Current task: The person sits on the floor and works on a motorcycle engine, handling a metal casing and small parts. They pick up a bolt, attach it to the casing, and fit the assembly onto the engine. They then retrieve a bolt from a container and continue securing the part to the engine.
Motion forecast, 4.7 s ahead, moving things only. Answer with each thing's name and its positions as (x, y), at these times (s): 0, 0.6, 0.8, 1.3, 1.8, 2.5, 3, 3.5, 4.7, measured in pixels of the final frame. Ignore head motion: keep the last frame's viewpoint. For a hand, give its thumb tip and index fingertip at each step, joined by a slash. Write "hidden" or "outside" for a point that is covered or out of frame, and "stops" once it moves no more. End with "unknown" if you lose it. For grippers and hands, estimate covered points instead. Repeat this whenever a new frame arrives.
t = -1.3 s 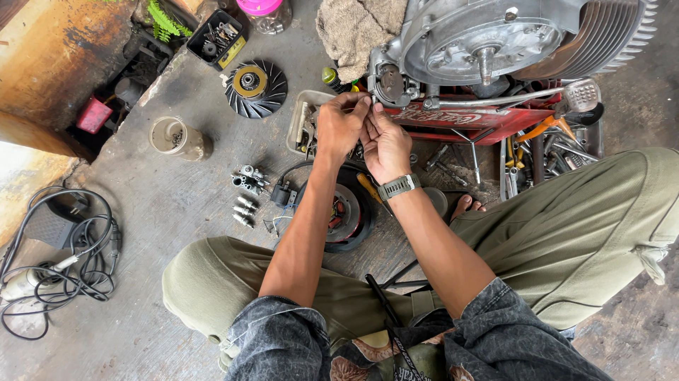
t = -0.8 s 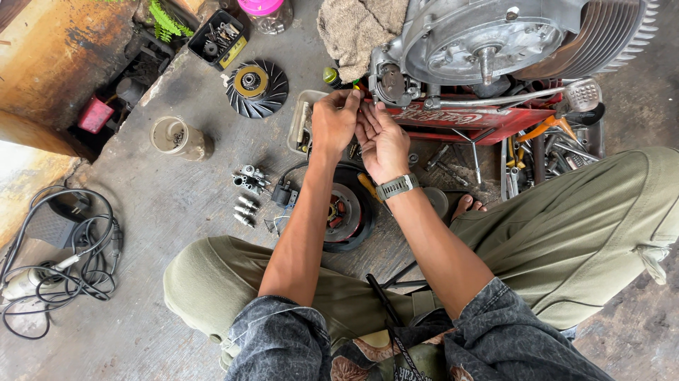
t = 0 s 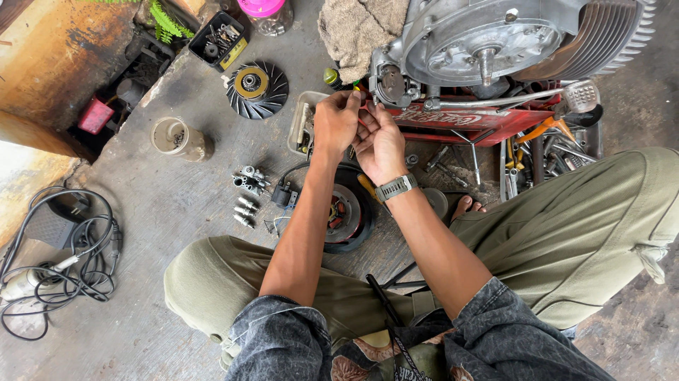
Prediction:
Y-shaped metal socket wrench: hidden hidden hidden hidden (413, 184) (413, 184) (413, 184) hidden (331, 145)
small metal bolt: (361, 96) (361, 97) (365, 97) hidden hidden hidden (352, 87) (270, 88) hidden
left hand: (357, 92)/(363, 93) (358, 92)/(364, 95) (365, 93)/(367, 99) (378, 100)/(378, 108) (379, 99)/(375, 105) (378, 101)/(375, 106) (352, 92)/(356, 92) (273, 90)/(280, 91) (318, 139)/(316, 158)
right hand: (378, 104)/(367, 103) (381, 102)/(368, 100) (384, 115)/(367, 116) (377, 170)/(370, 175) (422, 136)/(414, 141) (419, 132)/(411, 137) (408, 107)/(409, 109) (334, 143)/(334, 134) (357, 136)/(345, 126)

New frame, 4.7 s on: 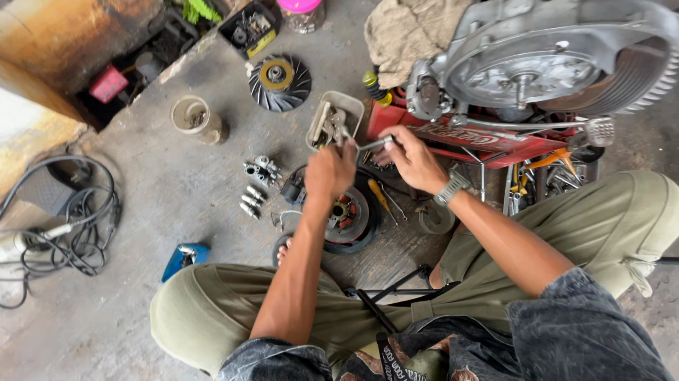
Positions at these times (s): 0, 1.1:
Y-shaped metal socket wrench: (361, 149) (399, 155)
left hand: (357, 142)/(349, 160) (413, 154)/(411, 156)
right hand: (391, 145)/(381, 133) (419, 125)/(411, 124)

